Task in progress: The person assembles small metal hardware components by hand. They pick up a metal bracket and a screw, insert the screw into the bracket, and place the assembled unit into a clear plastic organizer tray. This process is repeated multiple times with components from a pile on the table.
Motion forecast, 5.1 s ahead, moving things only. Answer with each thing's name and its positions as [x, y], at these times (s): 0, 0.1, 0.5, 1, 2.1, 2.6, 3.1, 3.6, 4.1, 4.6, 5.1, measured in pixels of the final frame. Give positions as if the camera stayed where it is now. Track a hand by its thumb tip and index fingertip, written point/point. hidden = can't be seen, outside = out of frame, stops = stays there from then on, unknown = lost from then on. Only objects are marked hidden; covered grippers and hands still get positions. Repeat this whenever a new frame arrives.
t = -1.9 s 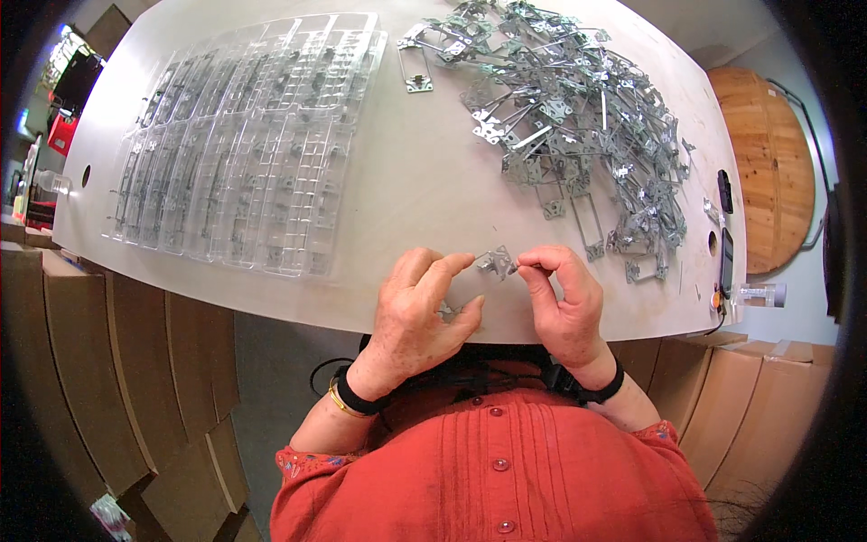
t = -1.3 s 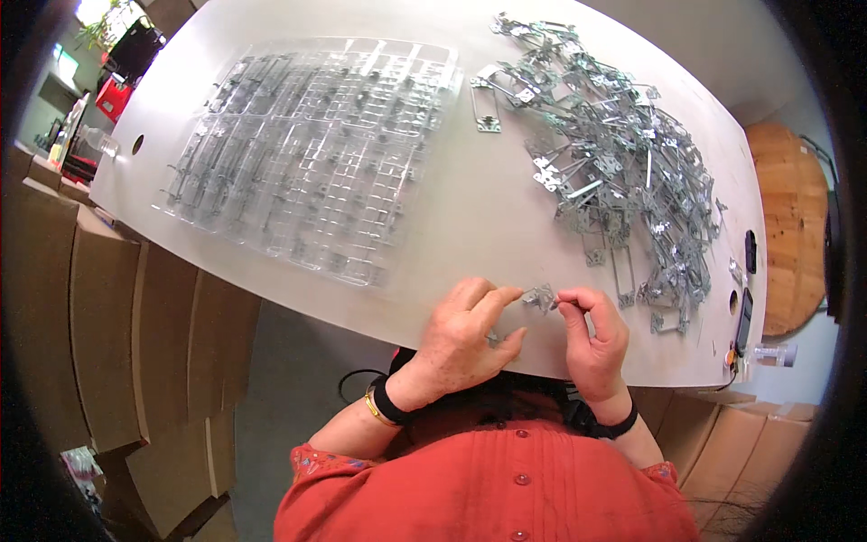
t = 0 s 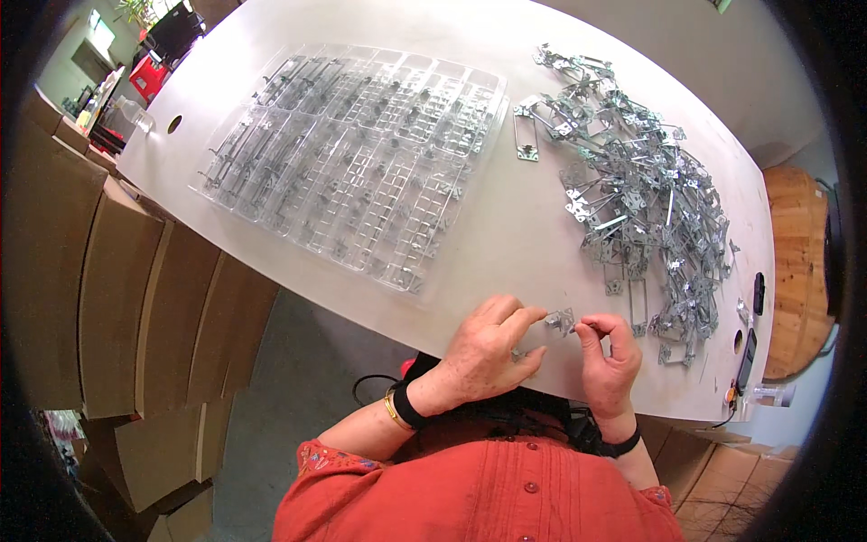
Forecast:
rectangular metal bracket: [539, 337] [540, 337] [540, 337] [539, 338] [559, 326] [511, 327] [516, 326] [388, 275] [186, 121] [274, 105] [305, 75]
small dark metal pin tool: [576, 327] [575, 325] [575, 326] [574, 328] [594, 346] [591, 353] [601, 359] [585, 352] [575, 346] stops
left hand: [539, 348]/[545, 311] [540, 349]/[544, 311] [539, 348]/[544, 310] [538, 347]/[543, 311] [548, 328]/[549, 296] [498, 334]/[488, 305] [488, 338]/[486, 324] [397, 271]/[389, 260] [173, 143]/[172, 143] [279, 97]/[275, 97] [318, 99]/[313, 100]
right hand: [579, 328]/[586, 321] [579, 328]/[585, 321] [579, 329]/[586, 322] [580, 327]/[592, 325] [602, 346]/[607, 342] [599, 351]/[604, 347] [609, 352]/[613, 353] [592, 345]/[596, 342] [578, 334]/[583, 333] stops

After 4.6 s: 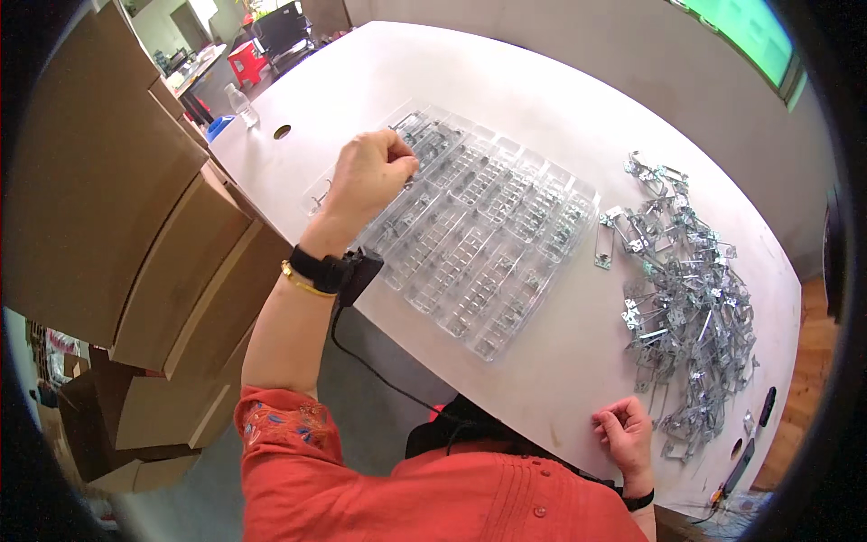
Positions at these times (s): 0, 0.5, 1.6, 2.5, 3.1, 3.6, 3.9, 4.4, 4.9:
rectangular metal bracket: [406, 169] [430, 139] [439, 144] [458, 158] hidden hidden hidden hidden hidden
small dark metal pin tool: [596, 427] [595, 428] [593, 426] [593, 427] [605, 448] [617, 458] [621, 456] [623, 454] [628, 452]
rectangular metal bracket: hidden hidden hidden hidden hidden [649, 336] [661, 335] [666, 340] [689, 332]
left hand: [411, 161]/[406, 158] [436, 165]/[430, 163] [442, 174]/[433, 170] [537, 280]/[526, 270] [566, 416]/[562, 397] [634, 352]/[627, 340] [660, 341]/[666, 325] [661, 339]/[662, 333] [688, 328]/[686, 323]
right hand: [601, 414]/[606, 414] [599, 415]/[604, 416] [599, 415]/[603, 416] [599, 417]/[602, 418] [599, 453]/[603, 450] [609, 465]/[614, 462] [617, 462]/[618, 460] [621, 457]/[621, 456] [622, 455]/[621, 454]

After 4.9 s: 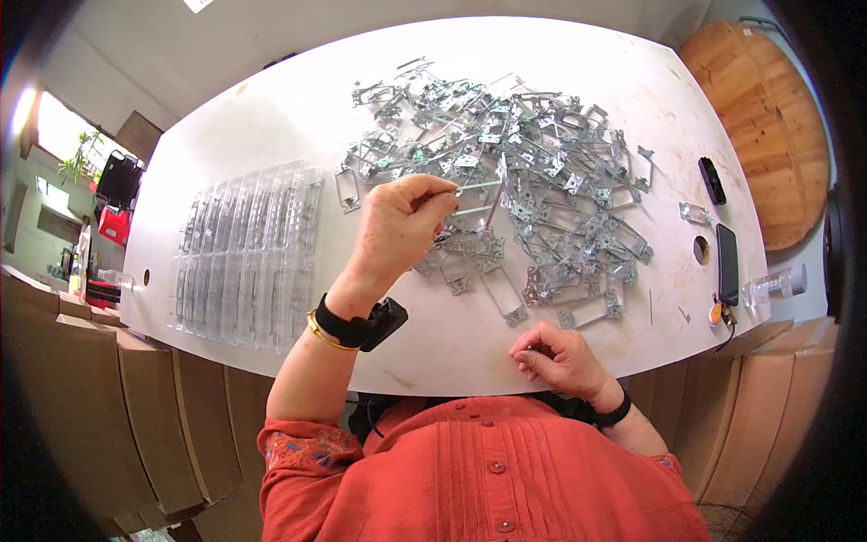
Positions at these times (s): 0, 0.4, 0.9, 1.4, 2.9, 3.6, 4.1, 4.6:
small dark metal pin tool: [527, 347] [527, 347] [527, 348] [529, 349] [522, 353] [524, 351] [485, 340] [481, 340]
rectangular metal bracket: [467, 199] [454, 218] [435, 224] [459, 199] [419, 326] [426, 328] [420, 327] [412, 323]
left hand: [453, 199]/[455, 193] [440, 216]/[441, 212] [421, 212]/[410, 186] [469, 209]/[474, 192] [412, 359]/[402, 335] [409, 359]/[405, 351] [398, 334]/[399, 323] [401, 344]/[389, 313]
right hand: [520, 355]/[519, 353] [520, 354]/[518, 352] [521, 357]/[519, 354] [518, 357]/[520, 354] [523, 350]/[525, 346] [527, 345]/[529, 343] [488, 344]/[489, 339] [487, 346]/[484, 338]

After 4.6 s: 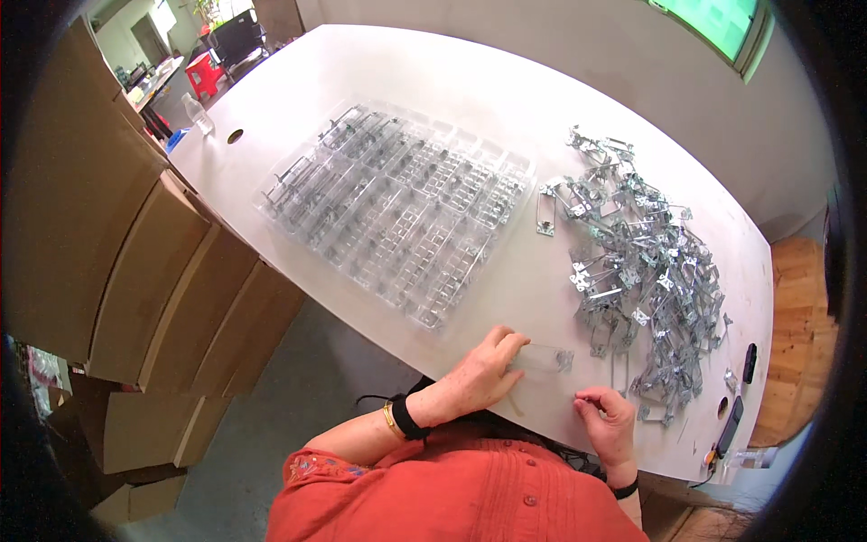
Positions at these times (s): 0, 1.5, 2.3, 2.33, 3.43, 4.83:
small dark metal pin tool: [578, 398] [577, 376] stops
rectangular metal bracket: [540, 359] [536, 377] stops
left hand: [519, 371]/[529, 340] [511, 390]/[523, 362] stops
right hand: [579, 405]/[582, 398] [580, 381]/[585, 372] [575, 375]/[581, 370] stops

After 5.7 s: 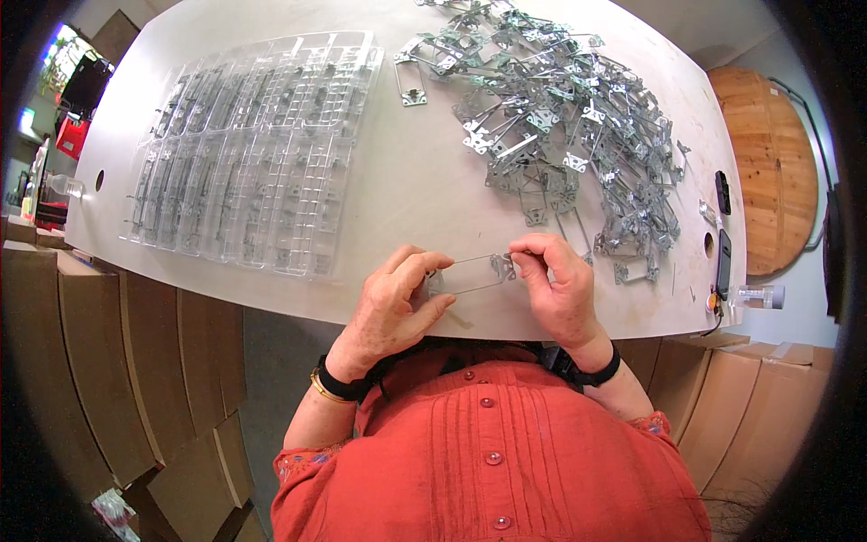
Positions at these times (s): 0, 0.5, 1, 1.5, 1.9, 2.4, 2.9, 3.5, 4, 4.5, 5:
small dark metal pin tool: [511, 256] [523, 263] [516, 269] [510, 271] [513, 269] [511, 270] [511, 271] [510, 270] [519, 271] [513, 295] [516, 308]
left hand: [447, 300]/[448, 264] [445, 298]/[443, 262] [445, 296]/[443, 262] [444, 297]/[443, 262] [445, 298]/[444, 262] [446, 297]/[445, 262] [447, 298]/[445, 261] [446, 297]/[444, 262] [445, 297]/[446, 261] [436, 271]/[445, 235] [447, 271]/[436, 263]
right hand: [518, 257]/[519, 246] [531, 265]/[533, 254] [523, 272]/[525, 262] [519, 272]/[522, 264] [519, 272]/[523, 261] [517, 273]/[520, 262] [519, 272]/[518, 261] [516, 272]/[520, 263] [522, 269]/[535, 264] [516, 289]/[524, 286] [519, 311]/[526, 304]

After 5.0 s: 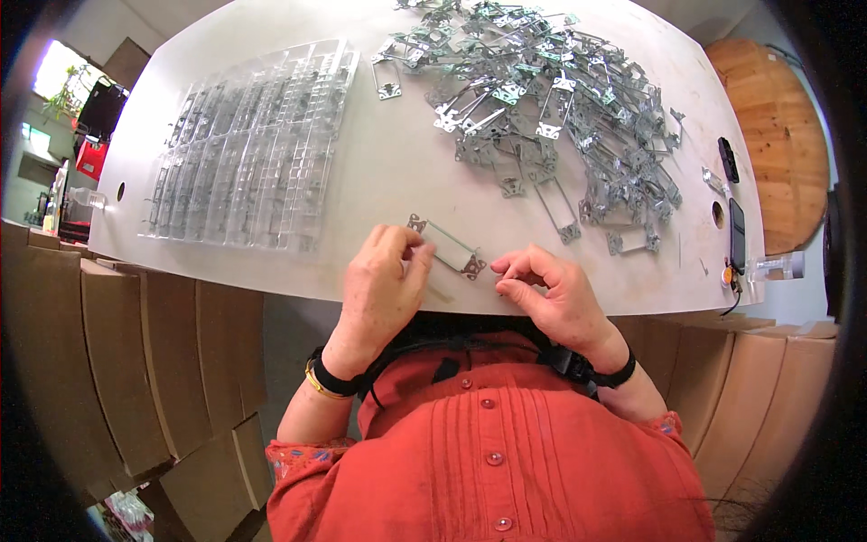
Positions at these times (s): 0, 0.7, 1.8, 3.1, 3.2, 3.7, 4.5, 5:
small dark metal pin tool: [499, 282] [532, 283] [536, 265] [502, 238] [501, 238] stops
rectangular metal bracket: [446, 247] [443, 217] [458, 243] [464, 267] stops
left hand: [427, 248]/[416, 241] [458, 228]/[441, 235] [457, 262]/[443, 231] [456, 284]/[457, 247] [457, 284]/[457, 247] unknown
right hand: [501, 285]/[509, 278] [532, 284]/[539, 275] [540, 269]/[536, 253] [504, 241]/[506, 230] stops

